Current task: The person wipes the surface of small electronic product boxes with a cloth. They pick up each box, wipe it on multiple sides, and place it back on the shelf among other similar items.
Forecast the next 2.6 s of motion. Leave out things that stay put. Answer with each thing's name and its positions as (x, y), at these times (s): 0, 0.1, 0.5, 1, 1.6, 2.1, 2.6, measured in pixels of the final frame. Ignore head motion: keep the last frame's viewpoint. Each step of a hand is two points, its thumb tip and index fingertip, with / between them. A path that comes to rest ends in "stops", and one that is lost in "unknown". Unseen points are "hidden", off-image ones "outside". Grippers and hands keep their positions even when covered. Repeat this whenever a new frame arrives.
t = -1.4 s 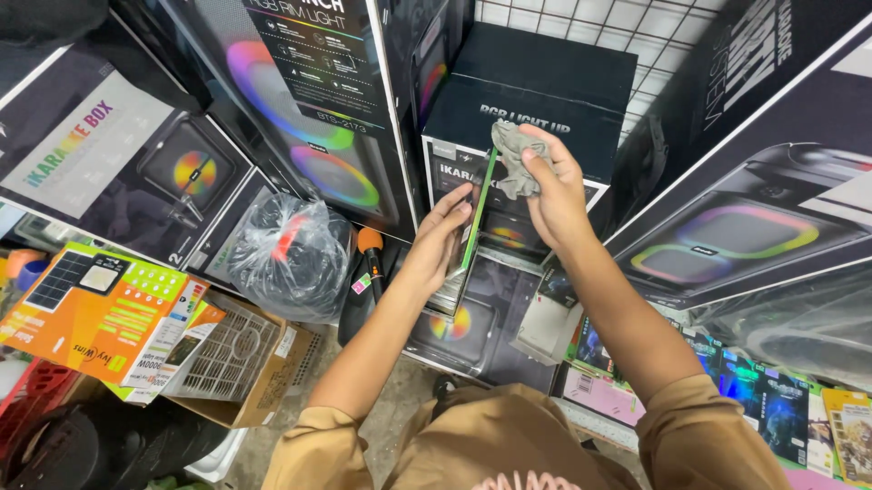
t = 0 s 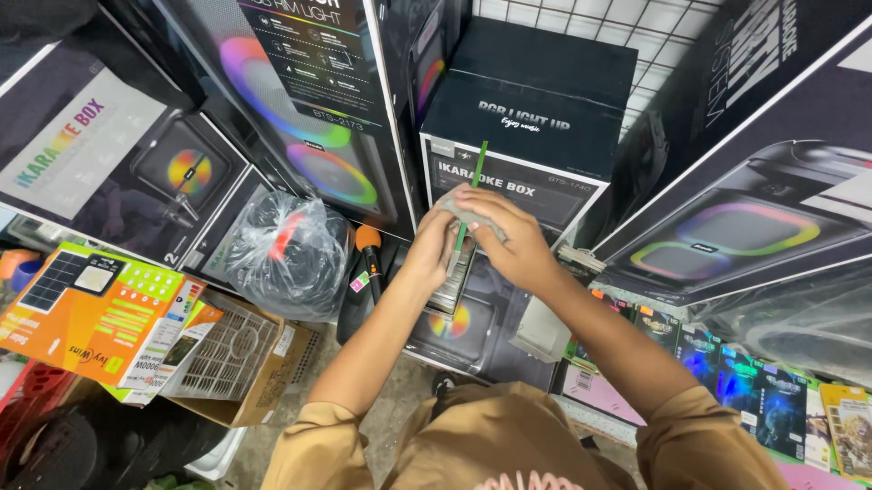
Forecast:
thin black and green product box: (470, 195) (469, 194) (465, 199) (453, 201) (445, 208) (461, 210) (464, 210)
crumpled gray cloth: (471, 218) (470, 226) (460, 256) (519, 196) (540, 193) (544, 193) (531, 183)
left hand: (455, 206)/(467, 188) (451, 205)/(464, 186) (453, 201)/(464, 184) (440, 191)/(464, 188) (415, 185)/(470, 186) (430, 199)/(449, 200) (447, 198)/(453, 182)
right hand: (474, 225)/(461, 203) (471, 233)/(457, 213) (462, 264)/(446, 246) (534, 183)/(524, 165) (555, 181)/(547, 168) (561, 180)/(551, 168) (543, 176)/(539, 154)

